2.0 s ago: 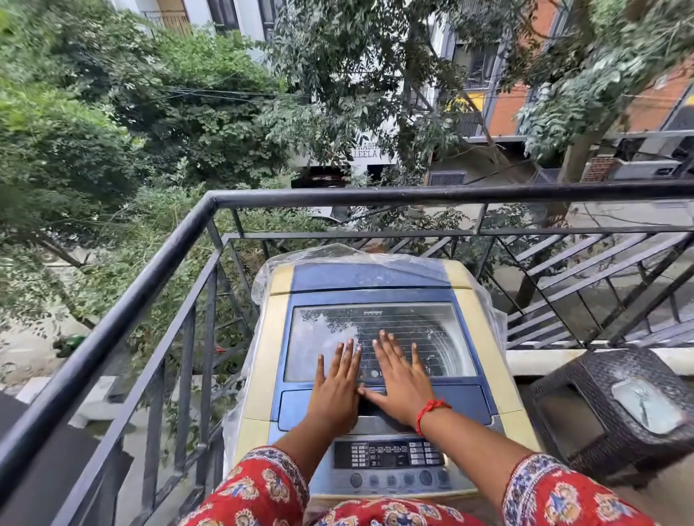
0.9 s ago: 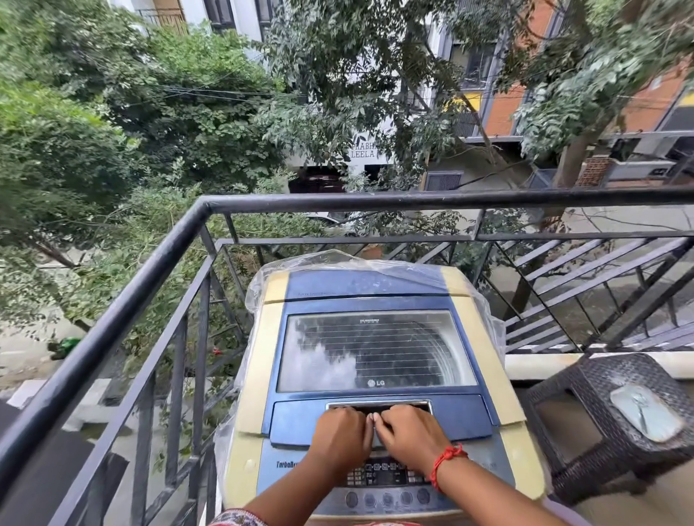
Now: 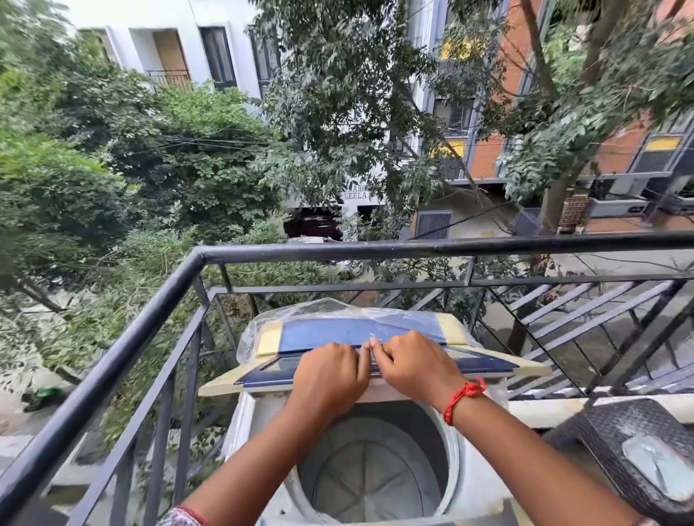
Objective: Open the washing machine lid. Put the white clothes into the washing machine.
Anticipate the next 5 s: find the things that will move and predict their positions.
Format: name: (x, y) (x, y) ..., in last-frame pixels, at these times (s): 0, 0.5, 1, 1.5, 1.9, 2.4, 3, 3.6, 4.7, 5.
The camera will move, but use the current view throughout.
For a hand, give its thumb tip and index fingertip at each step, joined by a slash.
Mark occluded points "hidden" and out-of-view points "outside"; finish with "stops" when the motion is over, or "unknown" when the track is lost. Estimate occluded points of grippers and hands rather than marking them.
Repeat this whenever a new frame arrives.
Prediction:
washing machine lid with glass window: (374, 367) (370, 329) (366, 307) (364, 293) (362, 289) (360, 294) (359, 309) stops
left hand: (367, 341)/(344, 375) (366, 280)/(341, 308) (362, 235)/(339, 262) (356, 215)/(339, 239) (354, 210)/(340, 231) (360, 210)/(348, 231) (412, 233)/(416, 207) (613, 418)/(643, 389) outside outside
right hand: (371, 339)/(395, 365) (367, 283)/(393, 308) (366, 235)/(382, 262) (363, 216)/(377, 236) (361, 208)/(375, 230) (376, 202)/(380, 219) (418, 227)/(429, 207) (635, 413)/(661, 390) outside outside

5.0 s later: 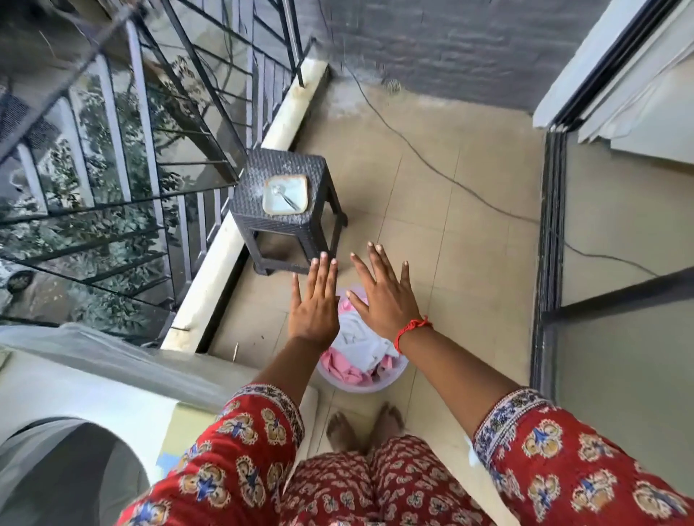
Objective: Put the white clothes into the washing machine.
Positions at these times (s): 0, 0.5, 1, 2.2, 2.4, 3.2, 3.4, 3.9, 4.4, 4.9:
white cloth: (358, 341) (358, 341) (358, 341) (365, 335) (367, 332) (349, 291) (315, 274) (38, 422) outside outside
left hand: (333, 297)/(327, 259) (356, 323)/(348, 292) (370, 348)/(351, 314) (368, 349)/(356, 319) (367, 340)/(358, 323) (358, 305)/(340, 274) (326, 294)/(301, 261) (88, 432)/(23, 421) outside outside
right hand: (349, 291)/(356, 253) (360, 323)/(366, 293) (360, 342)/(362, 310) (368, 341)/(361, 325) (371, 333)/(361, 321) (360, 303)/(341, 279) (332, 289)/(306, 263) (104, 401)/(23, 403) outside outside

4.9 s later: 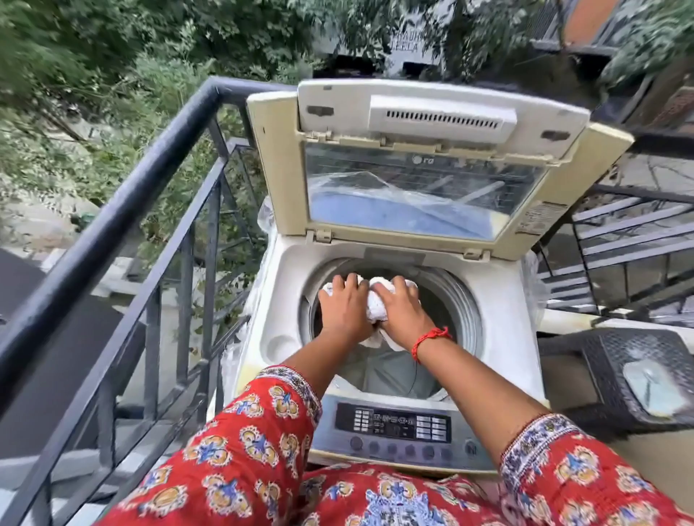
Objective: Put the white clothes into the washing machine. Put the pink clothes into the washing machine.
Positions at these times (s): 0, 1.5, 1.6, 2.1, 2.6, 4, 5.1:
white cloth: (373, 304) (393, 373) stops
pink garment: (501, 505) (501, 505) (501, 505) (501, 505) (501, 505) (501, 505) (519, 498)
left hand: (376, 324)/(363, 285) (392, 339)/(393, 284) (410, 346)/(415, 289) (588, 441)/(599, 371) outside/(675, 524) (477, 505)/(521, 481) (496, 502)/(510, 486)
right hand: (382, 318)/(371, 287) (426, 343)/(439, 310) (444, 354)/(462, 321) (597, 475)/(637, 448) outside (482, 502)/(522, 489) (502, 508)/(516, 496)

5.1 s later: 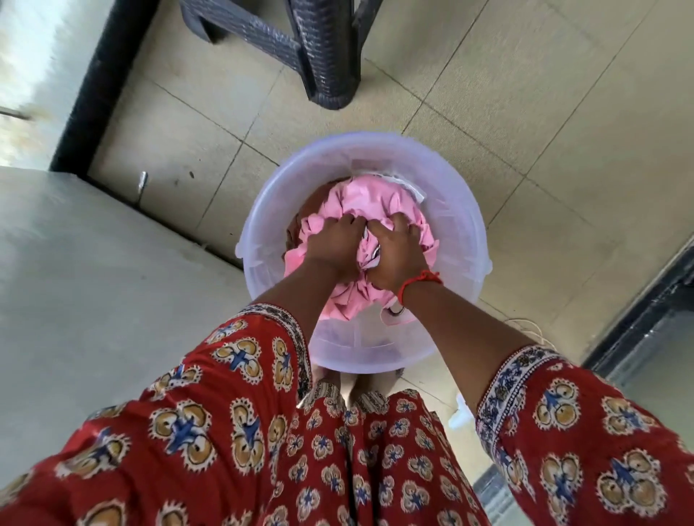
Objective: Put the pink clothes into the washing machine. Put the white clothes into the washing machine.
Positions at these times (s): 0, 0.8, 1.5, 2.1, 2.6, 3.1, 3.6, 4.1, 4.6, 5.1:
pink garment: (363, 244) (406, 230) hidden hidden hidden hidden outside outside stops
left hand: (357, 272)/(356, 226) (414, 366)/(392, 132) unknown
right hand: (367, 271)/(370, 228) (580, 410)/(499, 128) unknown

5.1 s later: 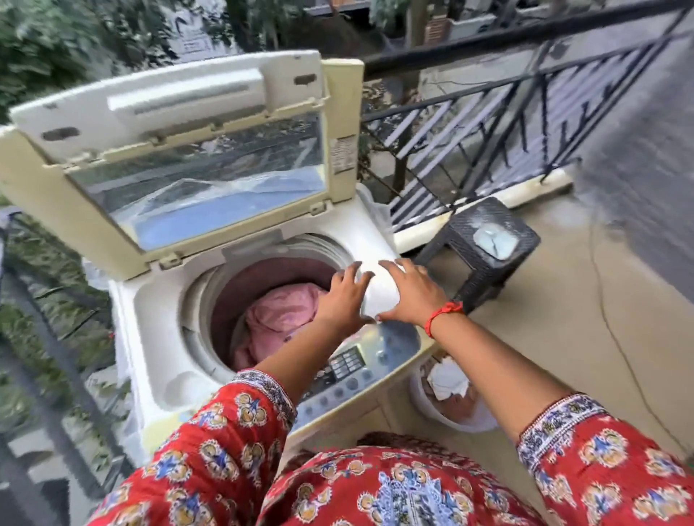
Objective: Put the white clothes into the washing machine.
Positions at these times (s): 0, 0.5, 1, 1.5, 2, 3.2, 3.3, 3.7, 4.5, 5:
white cloth: (448, 379) (448, 379) (448, 379) (448, 379) (453, 375) (501, 328) (510, 323) (497, 278) (276, 255) (268, 293)
left hand: (373, 325)/(369, 275) (503, 339)/(508, 304) (529, 369)/(529, 340) (466, 374)/(475, 349) (446, 390)/(452, 362) (512, 340)/(515, 328) (523, 335)/(527, 319) (520, 307)/(522, 276) (273, 294)/(269, 269) (260, 314)/(250, 288)
right hand: (374, 320)/(381, 263) (516, 349)/(531, 296) (538, 385)/(544, 345) (483, 369)/(485, 351) (441, 389)/(458, 365) (514, 345)/(513, 333) (524, 339)/(523, 326) (525, 311)/(519, 288) (278, 293)/(275, 273) (268, 313)/(256, 291)

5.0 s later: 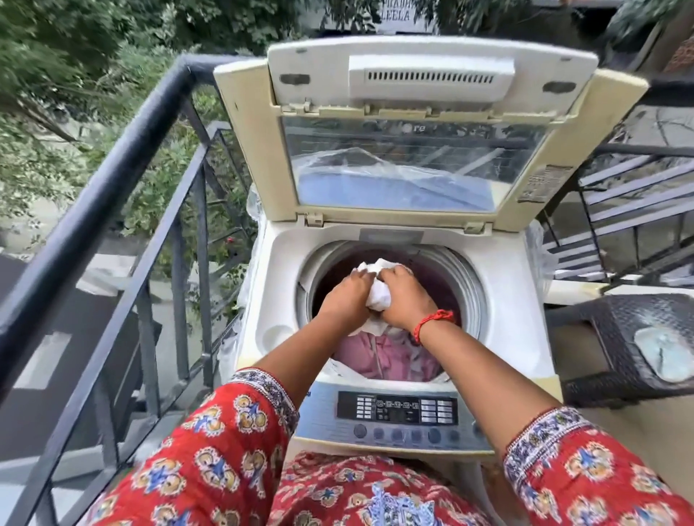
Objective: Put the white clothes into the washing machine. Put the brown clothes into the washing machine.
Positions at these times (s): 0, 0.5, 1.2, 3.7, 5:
white cloth: (377, 285) (398, 336) (398, 336) hidden hidden
brown garment: (499, 488) (499, 488) (499, 488) (488, 460) outside
left hand: (370, 310)/(372, 279) (420, 311)/(426, 266) (675, 471)/outside (498, 452)/(499, 445) outside
right hand: (378, 313)/(376, 285) (418, 317)/(429, 283) (650, 469)/(687, 446) (501, 468)/(507, 461) outside

